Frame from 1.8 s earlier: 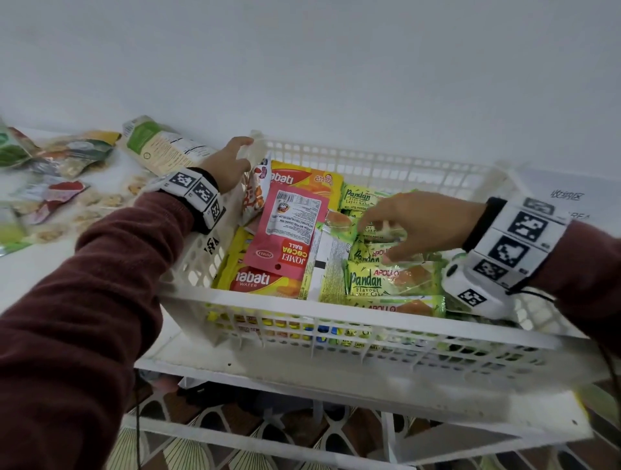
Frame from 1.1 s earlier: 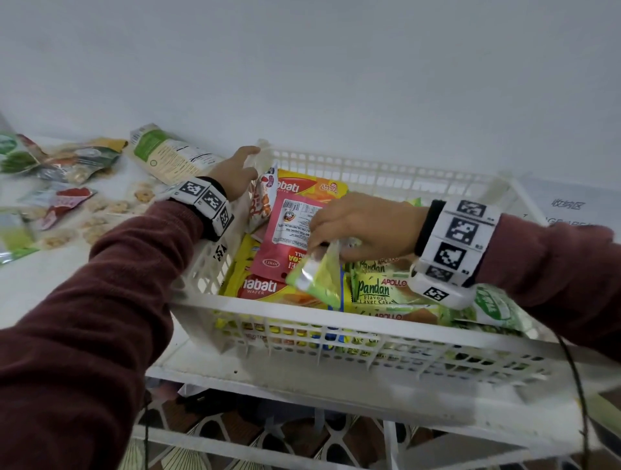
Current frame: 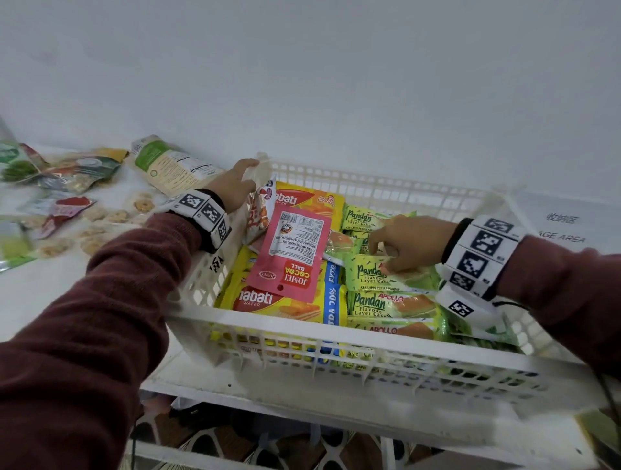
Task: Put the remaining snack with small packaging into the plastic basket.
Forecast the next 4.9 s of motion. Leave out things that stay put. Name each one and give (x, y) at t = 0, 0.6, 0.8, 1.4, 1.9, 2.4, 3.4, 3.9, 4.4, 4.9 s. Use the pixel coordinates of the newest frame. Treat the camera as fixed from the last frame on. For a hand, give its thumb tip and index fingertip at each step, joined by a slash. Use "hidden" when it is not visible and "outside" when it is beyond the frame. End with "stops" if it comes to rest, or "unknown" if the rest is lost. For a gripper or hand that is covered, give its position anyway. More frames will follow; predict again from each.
green Pandan cake packet: (341, 243) (318, 201) (365, 209) (377, 218) stops
pink Jomei cocoa ball packet: (291, 250) (291, 250) (291, 250) (291, 250) (275, 247) (276, 294) (283, 296) stops
red and white Popo snack packet: hidden hidden hidden hidden hidden (296, 228) (411, 178) (453, 240) (448, 242) (448, 242)
red and white Popo snack packet: (260, 210) (260, 210) (260, 210) (260, 210) (260, 210) (260, 210) (260, 210) (260, 210) (260, 210) (271, 222)
right hand: (375, 265)/(370, 250) (335, 213)/(340, 204) (369, 211)/(372, 201) (330, 239)/(305, 213) (298, 245)/(265, 248) (271, 291)/(260, 264) (425, 160)/(408, 152) (462, 216)/(444, 201) (439, 214)/(412, 203) (281, 213)/(270, 184)

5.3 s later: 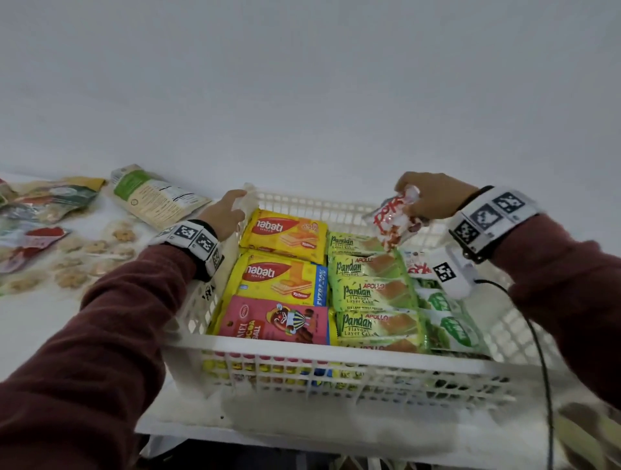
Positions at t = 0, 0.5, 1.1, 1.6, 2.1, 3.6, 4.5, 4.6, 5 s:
pink Jomei cocoa ball packet: (275, 322) (275, 322) (275, 322) (275, 322) (281, 326) (289, 275) hidden hidden hidden
red and white Popo snack packet: (395, 219) (436, 280) (437, 291) (437, 291) (437, 291) (437, 291) hidden hidden hidden
green Pandan cake packet: outside outside outside outside outside outside outside outside (2, 288)
left hand: (239, 213)/(243, 192) (240, 213)/(243, 191) (247, 216)/(243, 192) (307, 261)/(307, 240) (299, 301)/(307, 290) (306, 202)/(306, 193) outside outside outside
right hand: (408, 208)/(397, 191) (446, 264)/(445, 254) (413, 236)/(409, 219) (404, 223)/(401, 201) (404, 227)/(401, 200) (380, 218)/(390, 205) outside outside outside

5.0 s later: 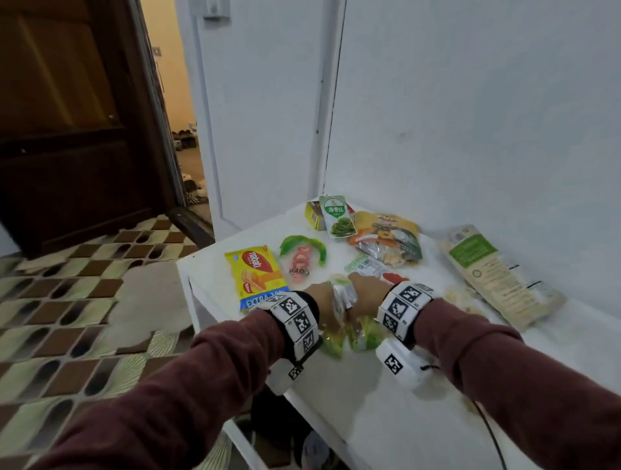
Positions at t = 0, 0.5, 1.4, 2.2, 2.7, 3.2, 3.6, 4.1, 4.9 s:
yellow Nabati wafer packet: (258, 276) (258, 276) (273, 288) (312, 266) (318, 264) (305, 206) (296, 204) stops
green Pandan cake packet: (335, 315) (267, 268) (271, 262) (308, 241) (319, 238) (291, 182) stops
green Pandan cake packet: (363, 328) (365, 276) (359, 252) (400, 279) (403, 283) (382, 195) (360, 186) (332, 194) (342, 193)
green and white pea snack packet: (364, 266) (364, 266) (364, 266) (398, 309) (399, 311) (362, 217) (344, 207) (327, 215) (333, 213)
red and white snack pouch: (393, 278) (393, 278) (393, 278) (377, 315) (377, 315) (348, 220) (333, 210) (318, 224) (325, 218)
left hand: (337, 324)/(329, 304) (270, 272)/(260, 262) (267, 267)/(271, 258) (312, 243)/(304, 248) (320, 241)/(314, 243) (295, 184)/(296, 190) (291, 181)/(295, 188) (295, 181)/(300, 188) (295, 183)/(299, 189)
right hand: (346, 316)/(351, 287) (358, 281)/(363, 263) (361, 264)/(358, 241) (389, 292)/(399, 285) (386, 293)/(396, 281) (358, 200)/(367, 200) (343, 193)/(347, 193) (323, 202)/(324, 199) (335, 200)/(340, 197)

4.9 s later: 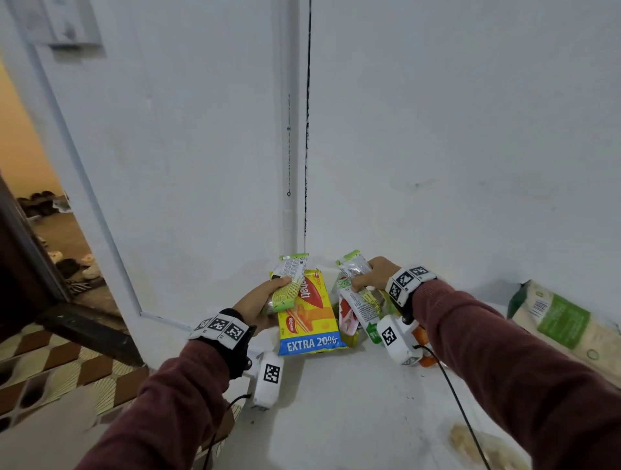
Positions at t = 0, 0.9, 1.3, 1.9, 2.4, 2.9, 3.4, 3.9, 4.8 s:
yellow Nabati wafer packet: (308, 314) (306, 323) (297, 334) (309, 328) outside hidden hidden hidden hidden
green Pandan cake packet: (287, 282) (284, 291) (276, 299) (295, 285) (592, 299) hidden hidden outside hidden
green Pandan cake packet: (361, 276) (363, 295) (372, 305) (412, 315) outside hidden hidden outside hidden
green and white pea snack packet: (360, 310) (362, 323) (364, 339) (386, 362) outside hidden hidden outside hidden
red and white snack pouch: (346, 318) (345, 328) (340, 337) (497, 355) outside hidden hidden hidden hidden
left hand: (291, 280)/(300, 288) (288, 289)/(296, 298) (280, 298)/(290, 308) (301, 281)/(309, 294) (590, 290)/(598, 309) unknown
right hand: (353, 289)/(363, 285) (350, 304)/(363, 302) (348, 317)/(366, 310) (392, 315)/(397, 307) outside unknown

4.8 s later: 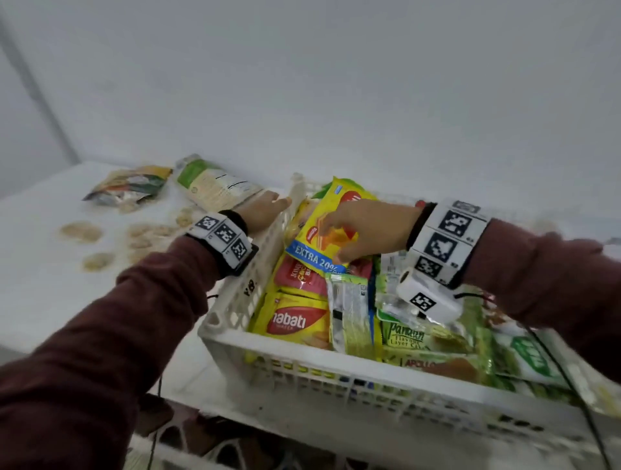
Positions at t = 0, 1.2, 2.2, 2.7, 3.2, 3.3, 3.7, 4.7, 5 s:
yellow Nabati wafer packet: (326, 228) (326, 228) (326, 228) (336, 234) (323, 215) (318, 233) (306, 305) (306, 318) (306, 318)
green Pandan cake packet: (350, 315) (392, 298) (424, 354) stops
left hand: (288, 201)/(278, 205) (284, 206)/(279, 208) (276, 205)/(282, 202) (280, 207)/(282, 205) (280, 206)/(277, 215) (276, 206)/(274, 209) (287, 199)/(282, 213) (313, 166)/(293, 168) (440, 248)/(429, 235)
right hand: (328, 261)/(320, 234) (410, 291)/(406, 291) (379, 292)/(361, 272) (346, 223)/(370, 207) (330, 182)/(335, 166) (318, 196)/(313, 179) (288, 295)/(272, 247) (507, 226)/(500, 196) (590, 251)/(601, 218)

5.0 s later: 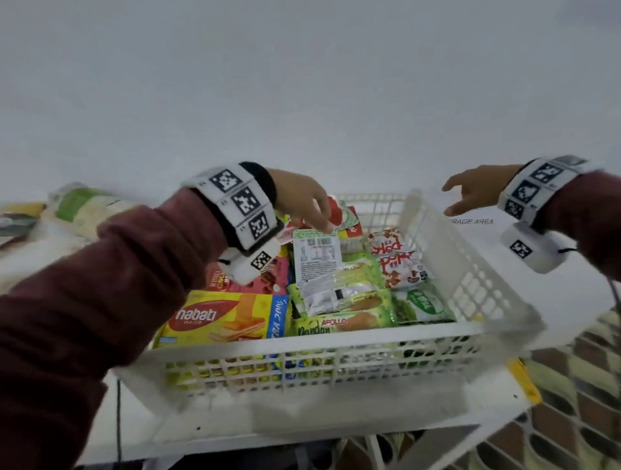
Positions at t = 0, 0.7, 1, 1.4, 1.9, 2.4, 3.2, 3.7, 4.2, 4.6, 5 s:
green Pandan cake packet: (338, 293) (339, 288) (368, 281) (355, 294) (368, 298) (366, 285) (363, 294) stops
green and white pea snack packet: (317, 256) (317, 256) (317, 256) (317, 256) (317, 256) (317, 256) (317, 256) (320, 256) (335, 187) (342, 278) (413, 232)
left hand: (337, 229)/(328, 221) (344, 279)/(346, 266) (344, 286)/(360, 273) (337, 291)/(350, 278) (345, 303)/(369, 284) (371, 257)/(375, 250) (316, 271)/(317, 229) (314, 265)/(303, 220) (330, 185)/(339, 163) (345, 261)/(358, 229) (412, 240)/(428, 219)
right hand: (442, 212)/(445, 187) (421, 220)/(419, 187) (422, 218)/(421, 186) (423, 219)/(421, 191) stops

